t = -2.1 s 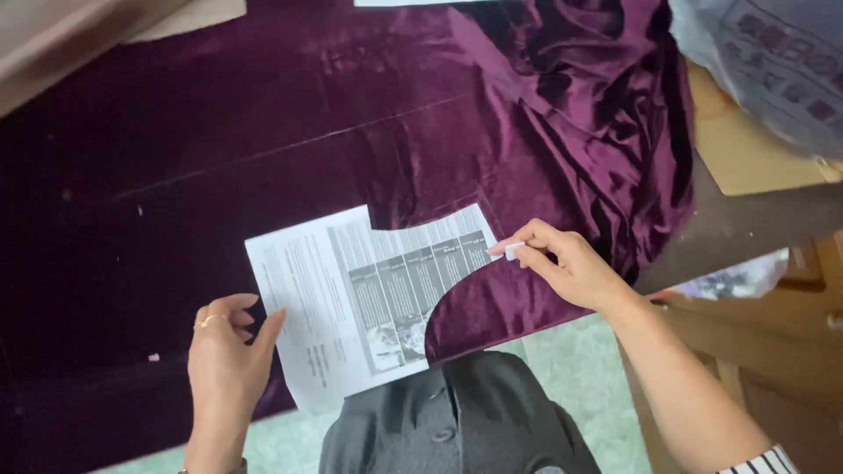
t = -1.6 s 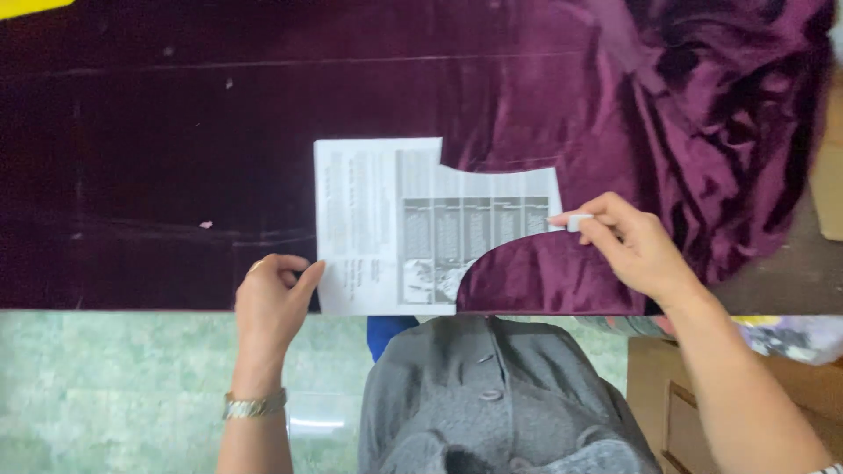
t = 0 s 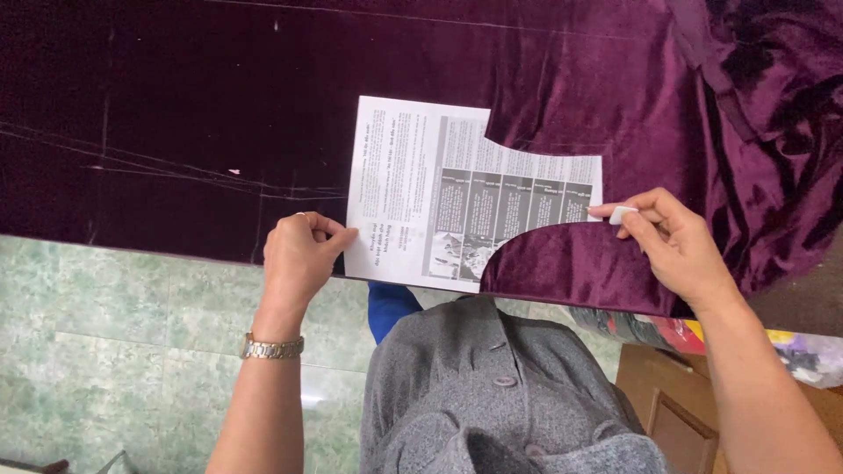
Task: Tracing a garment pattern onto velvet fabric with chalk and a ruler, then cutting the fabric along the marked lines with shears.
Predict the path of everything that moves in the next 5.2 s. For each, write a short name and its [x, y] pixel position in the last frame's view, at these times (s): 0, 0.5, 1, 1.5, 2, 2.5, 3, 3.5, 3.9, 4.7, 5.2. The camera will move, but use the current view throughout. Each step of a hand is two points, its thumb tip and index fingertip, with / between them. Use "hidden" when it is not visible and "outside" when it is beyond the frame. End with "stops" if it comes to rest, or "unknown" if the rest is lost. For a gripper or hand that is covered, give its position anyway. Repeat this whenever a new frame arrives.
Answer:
white tailor's chalk: [622, 215] [620, 214] [620, 214] [619, 213] [616, 211] [644, 228] [617, 224] [616, 221] [614, 218] [613, 216] [592, 222]
left hand: [351, 232]/[342, 245] [352, 240]/[340, 243] [351, 240]/[377, 231] [513, 216]/[541, 212] [566, 209]/[572, 210] [571, 204]/[587, 206] [564, 201]/[590, 208] [560, 199]/[582, 209] [554, 199]/[574, 210] [559, 202]/[574, 211] [562, 201]/[576, 209]
right hand: [622, 214]/[617, 219] [624, 214]/[614, 210] [624, 215]/[613, 211] [624, 214]/[614, 212] [623, 215]/[613, 212] [649, 236]/[643, 233] [618, 229]/[624, 224] [618, 225]/[621, 223] [616, 221]/[617, 219] [617, 221]/[618, 219] [594, 225]/[595, 225]

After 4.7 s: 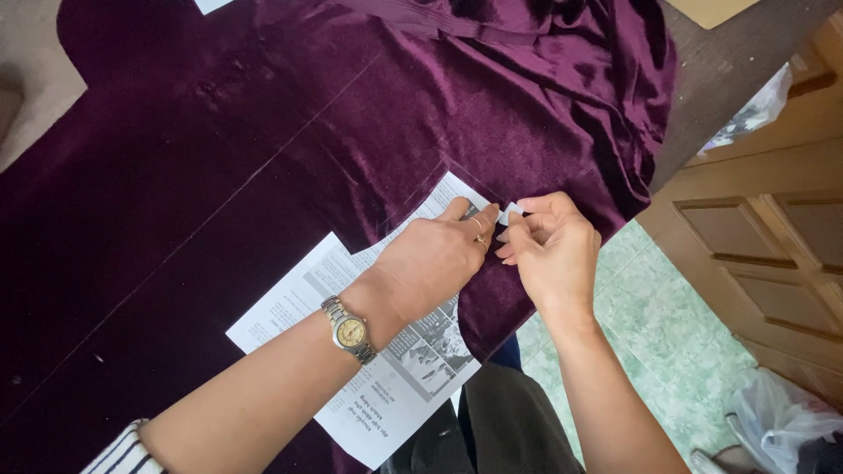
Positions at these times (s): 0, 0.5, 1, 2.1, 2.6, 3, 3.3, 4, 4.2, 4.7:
white tailor's chalk: [510, 213] [500, 233] [504, 225] [526, 198] [507, 223] [501, 226] [498, 228] [491, 243] stops
right hand: [517, 216]/[516, 211] [504, 235]/[505, 231] [508, 228]/[511, 223] [531, 201]/[535, 196] [513, 229]/[515, 220] [507, 231]/[510, 227] [502, 235]/[505, 230] [497, 250]/[498, 243] stops

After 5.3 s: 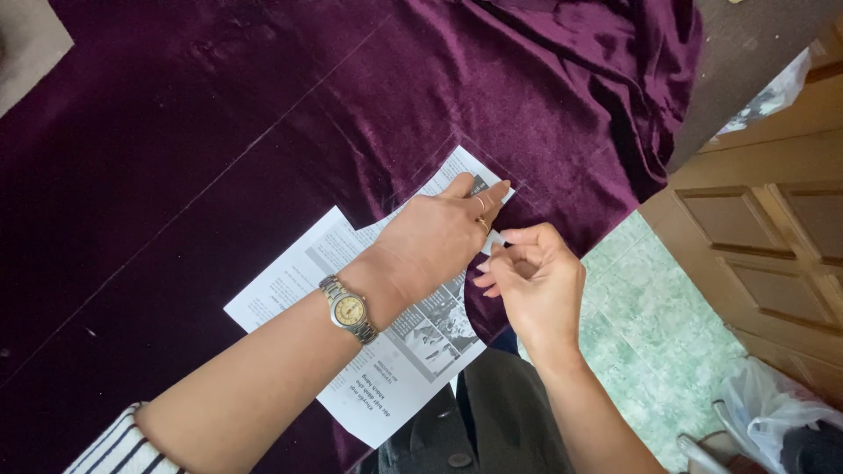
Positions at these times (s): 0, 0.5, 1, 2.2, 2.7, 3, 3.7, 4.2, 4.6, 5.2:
white tailor's chalk: [493, 242] [491, 239] [474, 270] [520, 209] [515, 217] stops
left hand: [462, 226]/[481, 214] [460, 233]/[475, 223] [458, 231]/[481, 216] [454, 245]/[490, 198] [460, 272]/[480, 221] [469, 308]/[481, 248] [468, 320]/[480, 251] [455, 285]/[465, 246] [458, 282]/[460, 251] [451, 299]/[461, 238]
right hand: [497, 250]/[501, 243] [494, 247]/[499, 240] [478, 278]/[480, 268] [530, 222]/[533, 216] [524, 226]/[523, 221] stops

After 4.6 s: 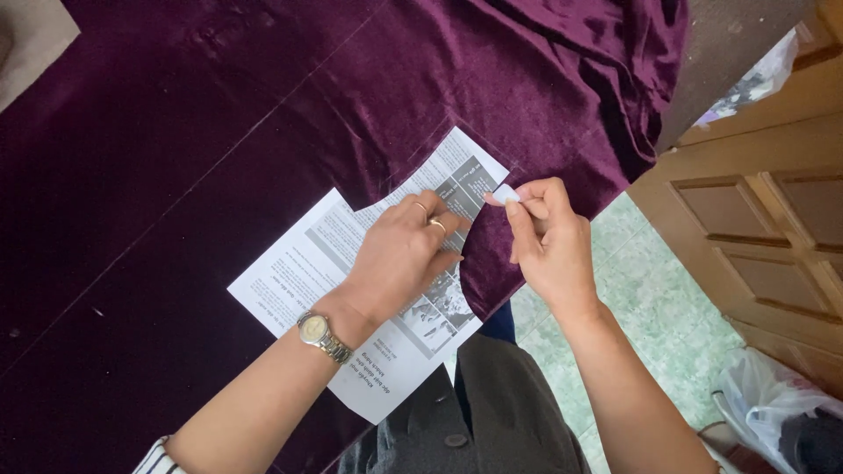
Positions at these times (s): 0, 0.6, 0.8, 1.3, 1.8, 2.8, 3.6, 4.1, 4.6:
printed paper garment pattern: [370, 275] [370, 275] [370, 275] [370, 275] [370, 275] [378, 291] [378, 289] [382, 286] [377, 280]
left hand: [453, 262]/[455, 231] [447, 279]/[456, 219] [446, 279]/[456, 221] [381, 257]/[374, 221] [353, 330]/[351, 326] [269, 298]/[235, 277] [247, 281]/[241, 288] [247, 282]/[237, 283] [242, 278]/[216, 270]
right hand: [513, 204]/[515, 200] [513, 204]/[515, 200] [515, 206]/[517, 200] [515, 206]/[518, 202] [511, 208]/[516, 203] [510, 216]/[524, 221] [512, 217]/[525, 222] [514, 217]/[518, 209] [515, 218]/[517, 212]

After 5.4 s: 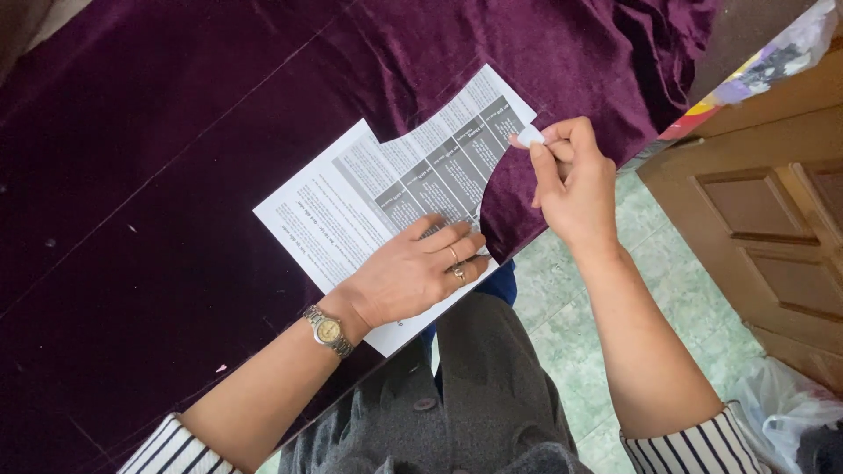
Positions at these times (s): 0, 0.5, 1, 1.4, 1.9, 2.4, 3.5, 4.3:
white tailor's chalk: [529, 136] [530, 136] [532, 135] [533, 133] [504, 181] [497, 180] [493, 201] [488, 225]
left hand: [461, 273]/[481, 262] [456, 273]/[477, 258] [462, 267]/[477, 213] [461, 264]/[478, 211] [460, 261]/[479, 209] [462, 261]/[478, 211] [461, 262]/[476, 212] [460, 260]/[472, 221]
right hand: [536, 147]/[541, 142] [537, 147]/[543, 142] [536, 145]/[542, 140] [539, 143]/[542, 137] [510, 187]/[517, 175] [500, 182]/[500, 173] [500, 211]/[499, 199] [493, 235]/[493, 218]

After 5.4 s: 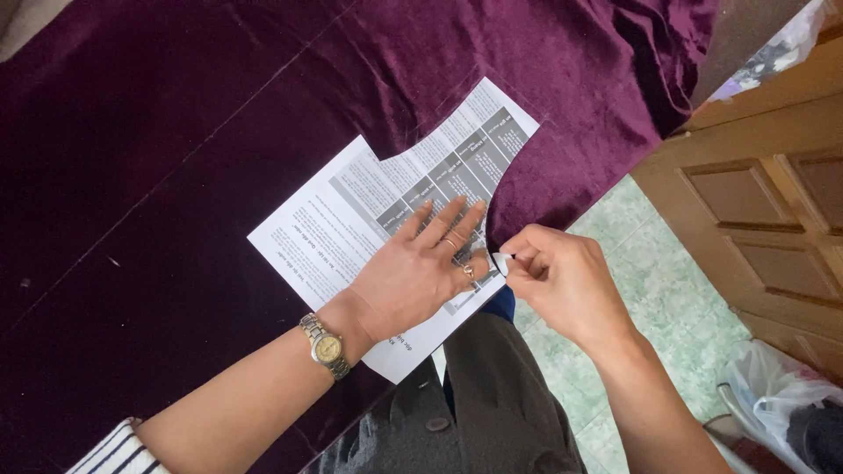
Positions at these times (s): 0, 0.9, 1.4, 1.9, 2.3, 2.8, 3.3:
white tailor's chalk: [502, 262] [509, 271] [505, 266] [506, 273] [527, 290] [545, 277] [560, 244]
left hand: [470, 284]/[476, 259] [459, 275]/[480, 266] [455, 278]/[491, 270] [456, 279]/[496, 273] [455, 279]/[494, 273] [431, 274]/[472, 246] [336, 223]/[307, 185]
right hand: [512, 266]/[506, 257] [521, 272]/[511, 267] [519, 270]/[505, 261] [518, 276]/[510, 273] [537, 296]/[537, 302] [554, 286]/[543, 261] [573, 251]/[565, 246]

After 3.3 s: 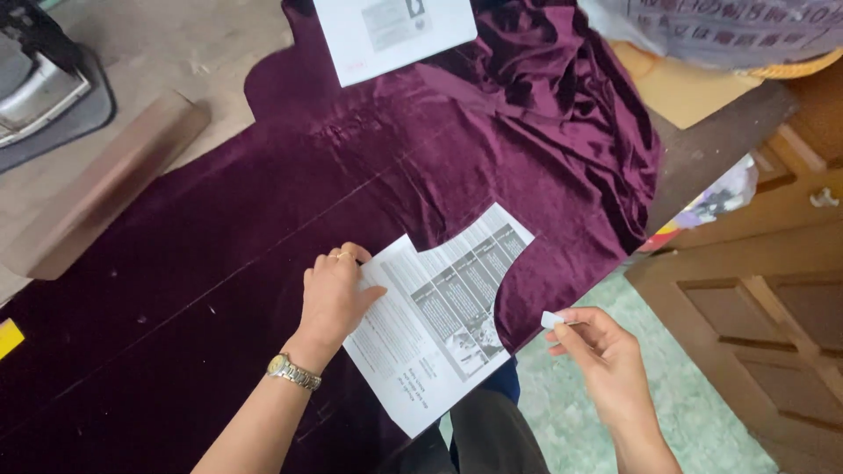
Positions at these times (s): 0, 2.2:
printed paper garment pattern: [428, 316] [201, 188]
white tailor's chalk: [551, 320] [558, 287]
left hand: [382, 292]/[366, 262] [126, 333]/[119, 306]
right hand: [560, 326]/[555, 322] [568, 292]/[570, 283]

